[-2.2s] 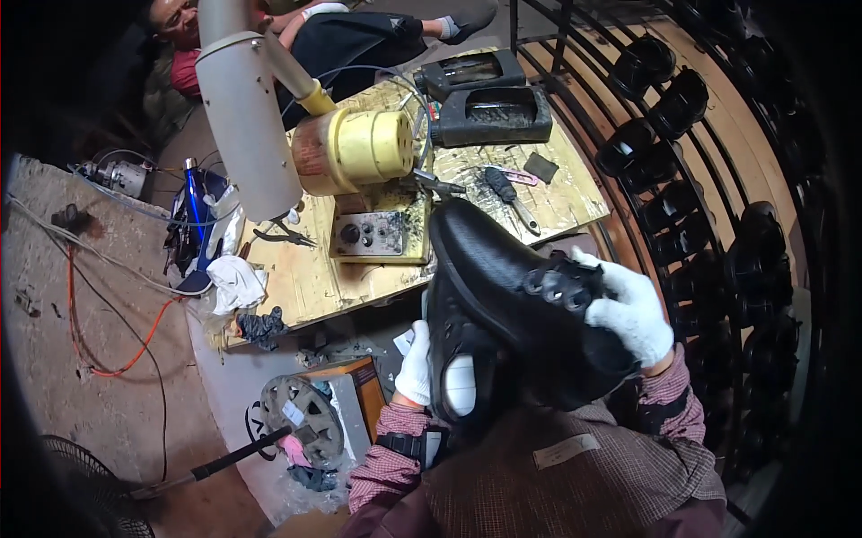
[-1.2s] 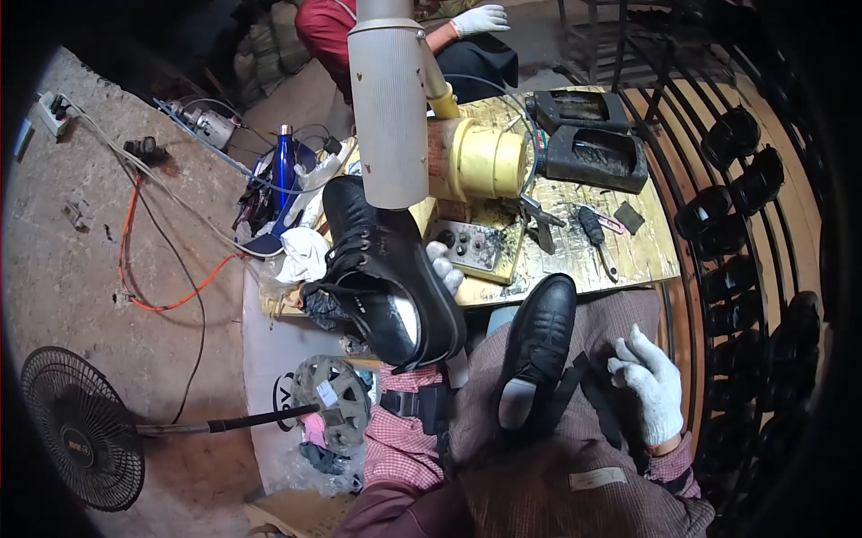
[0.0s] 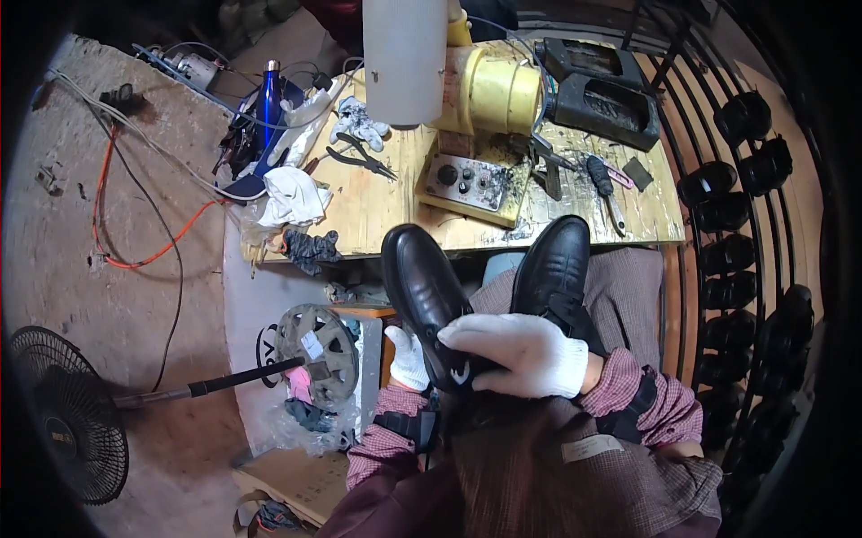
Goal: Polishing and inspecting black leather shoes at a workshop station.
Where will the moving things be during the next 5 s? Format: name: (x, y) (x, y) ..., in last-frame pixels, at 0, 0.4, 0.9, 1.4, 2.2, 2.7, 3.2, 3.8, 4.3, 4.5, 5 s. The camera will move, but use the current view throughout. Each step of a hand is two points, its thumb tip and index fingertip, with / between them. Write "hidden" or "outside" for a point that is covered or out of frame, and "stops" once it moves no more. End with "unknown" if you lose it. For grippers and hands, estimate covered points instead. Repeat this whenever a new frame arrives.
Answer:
black leather lace-up shoe: (431, 303) (417, 238) (392, 174) (413, 194) (389, 204) (345, 187) (428, 213) (759, 282) (784, 270) stops
black leather lace-up shoe: (552, 289) (552, 289) (552, 289) (552, 289) (552, 289) (557, 291) (637, 309) (779, 250) (781, 217) stops
black leather lace-up shoe: hidden hidden hidden hidden hidden hidden (795, 332) (795, 332) (795, 332) (793, 331) (675, 329)
black leather lace-up shoe: hidden hidden hidden hidden hidden hidden hidden hidden hidden (810, 373) (738, 351)
left hand: (389, 321)/(444, 292) (377, 270)/(446, 231) (357, 191)/(415, 164) (365, 185)/(399, 168) (358, 197)/(390, 165) (295, 200)/(328, 159) (426, 300)/(488, 271) (638, 253)/(648, 264) (546, 243)/(583, 252) (532, 239)/(576, 246) (517, 305)/(555, 285)
right hand: (481, 382)/(446, 334) (476, 338)/(449, 265) (449, 260)/(431, 165) (623, 282)/(640, 228) (563, 389)/(542, 370) (551, 384)/(529, 371) (607, 460)/(604, 422) (723, 356)/(734, 334) (783, 261)/(806, 250) (772, 337)/(790, 337) (652, 421)/(681, 376)

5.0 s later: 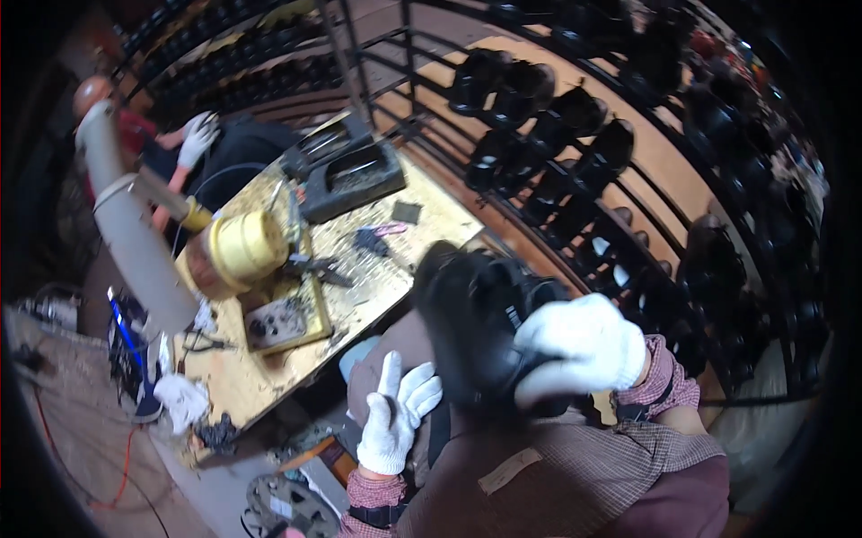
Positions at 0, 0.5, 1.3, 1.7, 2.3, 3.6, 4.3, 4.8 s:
black leather lace-up shoe: (465, 330) (260, 385) (284, 400) (248, 393) (220, 373) (234, 392) (199, 386) (261, 408)
black leather lace-up shoe: (536, 299) (420, 369) (439, 408) (439, 408) (439, 408) (407, 377) (411, 370) (413, 377)
left hand: (356, 393)/(389, 352) (257, 396)/(283, 357) (285, 448)/(302, 384) (248, 438)/(268, 373) (218, 423)/(233, 365) (217, 420)/(228, 369) (203, 398)/(209, 361) (269, 436)/(295, 381)
right hand: (520, 403)/(516, 351) (474, 411)/(447, 391) (361, 429)/(304, 401) (391, 433)/(322, 402) (486, 359)/(465, 312) (481, 348)/(459, 312) (482, 344)/(457, 311) (495, 336)/(465, 306)

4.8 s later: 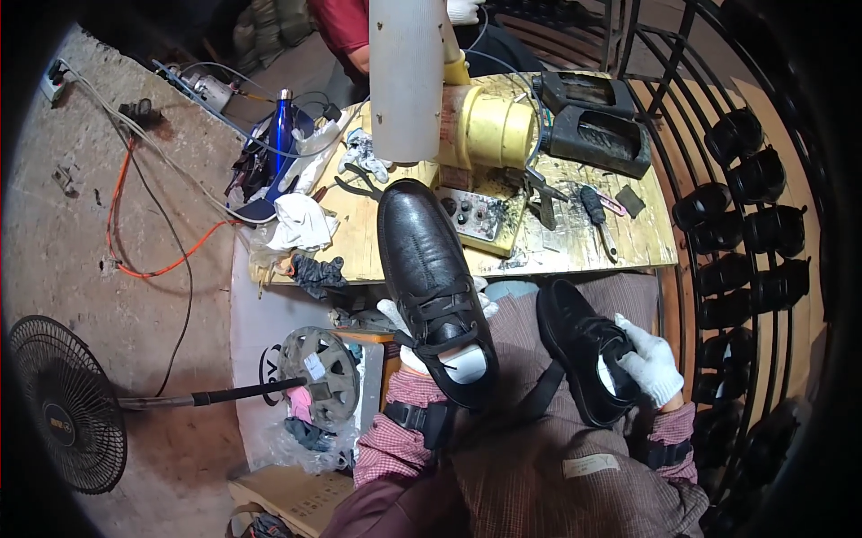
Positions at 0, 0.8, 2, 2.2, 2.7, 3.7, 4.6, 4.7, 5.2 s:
black leather lace-up shoe: (434, 289) (543, 300) (543, 300) (543, 300) (543, 300) (544, 302) (613, 327) (555, 342) (664, 340)
black leather lace-up shoe: (586, 352) (453, 288) (417, 223) (418, 211) (385, 226) (348, 236) (417, 284) (524, 319) (699, 322)
left hand: (378, 308)/(440, 274) (407, 297)/(483, 278) (374, 251)/(427, 216) (368, 226)/(424, 195) (346, 221)/(381, 205) (292, 258)/(327, 207) (370, 279)/(421, 251) (448, 293)/(500, 278) (583, 305)/(616, 317)
right hand: (626, 360)/(623, 317) (546, 352)/(539, 299) (594, 372)/(598, 336) (595, 369)/(600, 335) (586, 368)/(590, 333) (554, 405)/(525, 382) (593, 481)/(588, 441) (543, 461)/(535, 429) (592, 471)/(603, 438)

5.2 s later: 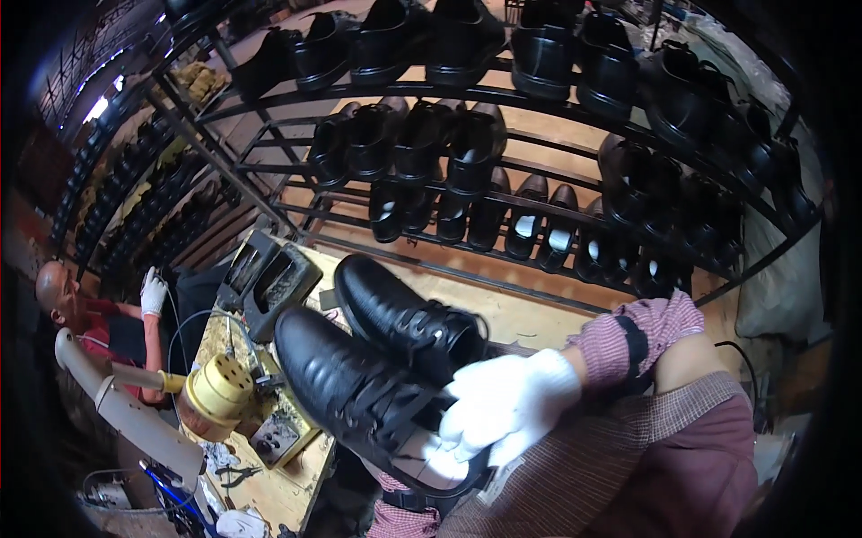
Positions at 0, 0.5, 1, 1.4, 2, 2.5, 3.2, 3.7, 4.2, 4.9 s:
black leather lace-up shoe: (370, 397) (531, 177) (528, 160) stops
black leather lace-up shoe: (411, 320) (599, 176) (577, 172) stops
black leather lace-up shoe: (625, 179) (625, 179) (626, 185) (505, 344) (319, 487) (283, 489) (259, 481) (276, 491) (258, 477) (267, 485)
black leather lace-up shoe: (667, 195) (667, 195) (665, 182) (555, 347) (390, 418) (396, 409) (384, 423) stops
left hand: (362, 409)/(407, 367) (320, 452)/(344, 405) (315, 465)/(334, 415) (354, 469)/(372, 416) (307, 493)/(312, 458) (273, 504)/(269, 469) (263, 524)/(258, 474) (278, 536)/(266, 488) (239, 507)/(244, 476) (258, 522)/(240, 483)
right hand: (499, 467)/(467, 451) (544, 225)/(545, 196) (624, 200)/(634, 179) (550, 382)/(545, 342) (468, 436)/(436, 445) (465, 433)/(443, 425) (422, 441)/(387, 417) (430, 420)/(406, 399) (442, 407)/(418, 392) (433, 401)/(409, 371)

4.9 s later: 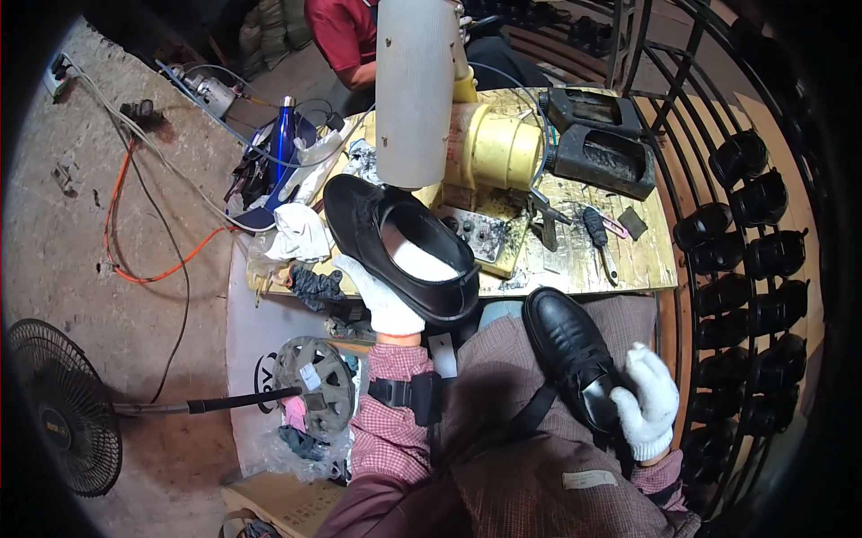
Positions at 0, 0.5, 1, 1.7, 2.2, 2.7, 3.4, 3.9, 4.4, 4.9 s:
black leather lace-up shoe: (400, 249) (361, 253) (524, 363) (542, 341) stops
black leather lace-up shoe: (575, 359) (575, 357) (595, 319) (405, 256) (401, 294) (413, 229) (371, 250) (394, 246) (350, 249) (400, 257)
left hand: (340, 259)/(372, 214) (299, 273)/(347, 224) (477, 320)/(487, 305) (397, 248)/(437, 220) (359, 308)/(429, 267) (365, 248)/(415, 212) (319, 253)/(361, 217) (363, 232)/(395, 209) (330, 242)/(357, 212) (356, 255)/(394, 225)
right hand: (612, 393)/(631, 356) (611, 376)/(615, 341) (631, 359)/(634, 322) (616, 383)/(624, 345) (595, 387)/(600, 346) (604, 392)/(610, 352) (598, 394)/(602, 356) (582, 402)/(586, 364) (567, 406)/(569, 368) (574, 409)/(579, 370)

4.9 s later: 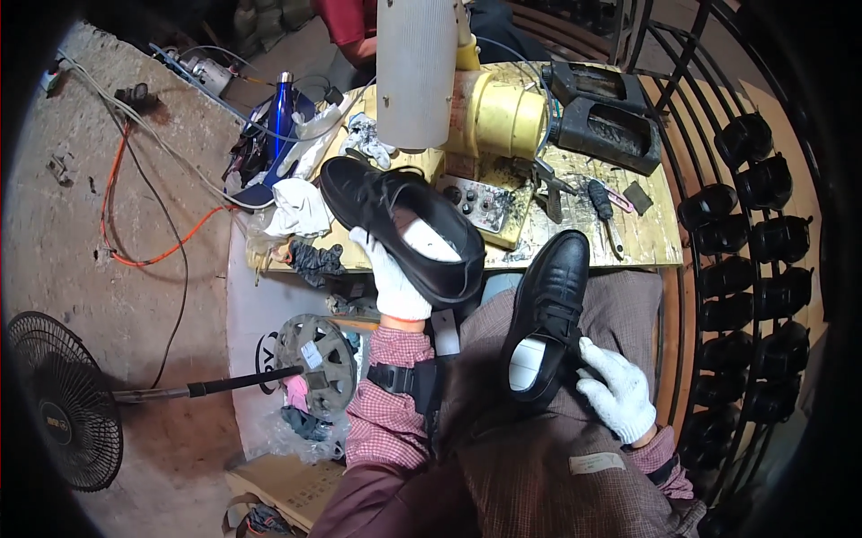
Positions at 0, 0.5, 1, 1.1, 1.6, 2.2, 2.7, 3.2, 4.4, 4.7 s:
black leather lace-up shoe: (545, 317) (545, 317) (545, 317) (545, 317) (545, 317) (545, 317) (559, 310) (627, 334) (766, 444) (766, 444)
black leather lace-up shoe: (401, 229) (364, 216) (361, 208) (368, 233) (402, 283) (511, 315) (614, 331) (674, 320) (752, 481) (752, 481)
pair of black leather shoes: hidden hidden hidden hidden hidden hidden hidden hidden (718, 530) (698, 497)
left hand: (356, 227)/(396, 196) (311, 226)/(350, 182) (318, 217)/(338, 179) (314, 248)/(351, 200) (363, 286)/(414, 251) (444, 318)/(498, 292) (528, 330)/(523, 290) (564, 391)/(562, 295) (573, 311)/(582, 326) (557, 383)/(569, 313)
right hand: (580, 386)/(585, 345) (561, 411)/(550, 378) (563, 408)/(558, 374) (572, 402)/(571, 363) (491, 446)/(476, 414) (539, 442)/(529, 397) (571, 429)/(588, 391) (612, 375)/(618, 375) (707, 519)/(710, 525) (694, 482)/(696, 485)

